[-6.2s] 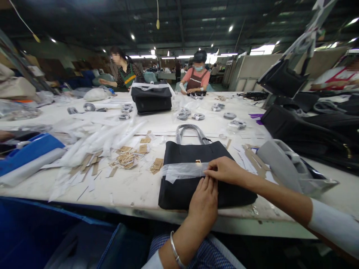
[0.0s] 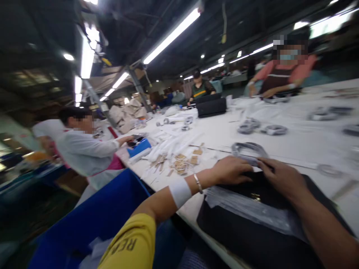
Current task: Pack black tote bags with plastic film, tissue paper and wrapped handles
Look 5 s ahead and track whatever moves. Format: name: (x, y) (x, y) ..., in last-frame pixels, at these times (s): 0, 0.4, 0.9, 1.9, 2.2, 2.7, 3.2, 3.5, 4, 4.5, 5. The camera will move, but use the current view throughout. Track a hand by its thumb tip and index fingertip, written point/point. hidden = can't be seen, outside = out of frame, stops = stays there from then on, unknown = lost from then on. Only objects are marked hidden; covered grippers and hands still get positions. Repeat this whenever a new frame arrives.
black tote bag with wrapped handles: (261, 215) (259, 215) (254, 214) (252, 212) (256, 213) (257, 215) (258, 214) (257, 216) (261, 215) (266, 215) (261, 216)
left hand: (256, 180)/(257, 173) (250, 181)/(250, 177) (244, 170)/(243, 168) (249, 150)/(248, 159) (265, 152)/(264, 153) (260, 174)/(262, 172) (252, 175)/(268, 158) (253, 182)/(259, 181) (263, 192)/(254, 163) (262, 189)/(264, 169) (254, 180)/(263, 180)
right hand: (258, 163)/(256, 162) (253, 164)/(259, 180) (253, 165)/(260, 182) (254, 167)/(248, 163) (269, 156)/(264, 150) (279, 155)/(273, 155) (279, 156)/(271, 156) (267, 163)/(258, 164) (259, 176)/(248, 176) (262, 178)/(255, 182) (275, 174)/(265, 179)

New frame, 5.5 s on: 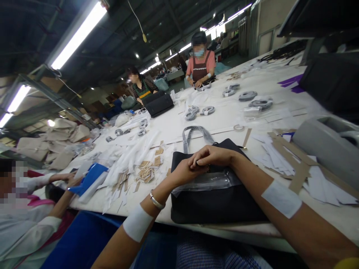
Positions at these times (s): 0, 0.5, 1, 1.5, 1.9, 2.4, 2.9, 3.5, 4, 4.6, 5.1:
black tote bag with wrapped handles: (211, 183) (211, 184) (212, 183) (218, 185) (216, 184) (215, 186) (214, 192) (214, 188) (215, 186) (212, 177) (217, 182)
left hand: (206, 171)/(205, 162) (206, 171)/(208, 168) (213, 190)/(209, 167) (213, 190)/(208, 168) (206, 179)/(208, 167) (206, 178)/(204, 175) (201, 194)/(195, 190) (195, 177)/(199, 167) (207, 199)/(207, 178) (185, 154)/(190, 149) (191, 129)/(193, 130)
right hand: (199, 165)/(194, 166) (207, 132)/(202, 133) (207, 130)/(202, 134) (216, 169)/(218, 170) (216, 179)/(221, 175) (218, 184)/(225, 180) (221, 187)/(214, 173) (216, 181)/(203, 174) (185, 163)/(181, 161) (205, 141)/(201, 135) (202, 128)/(202, 129)

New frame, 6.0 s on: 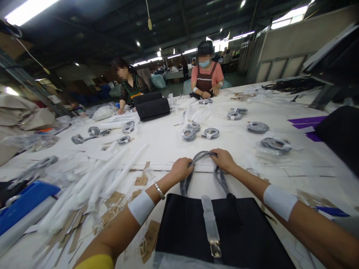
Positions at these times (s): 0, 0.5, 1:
left hand: (193, 166)/(194, 165) (203, 165)/(205, 165) (201, 155)/(202, 157)
right hand: (212, 155)/(209, 152) (212, 153)/(210, 151) (207, 148)/(206, 146)

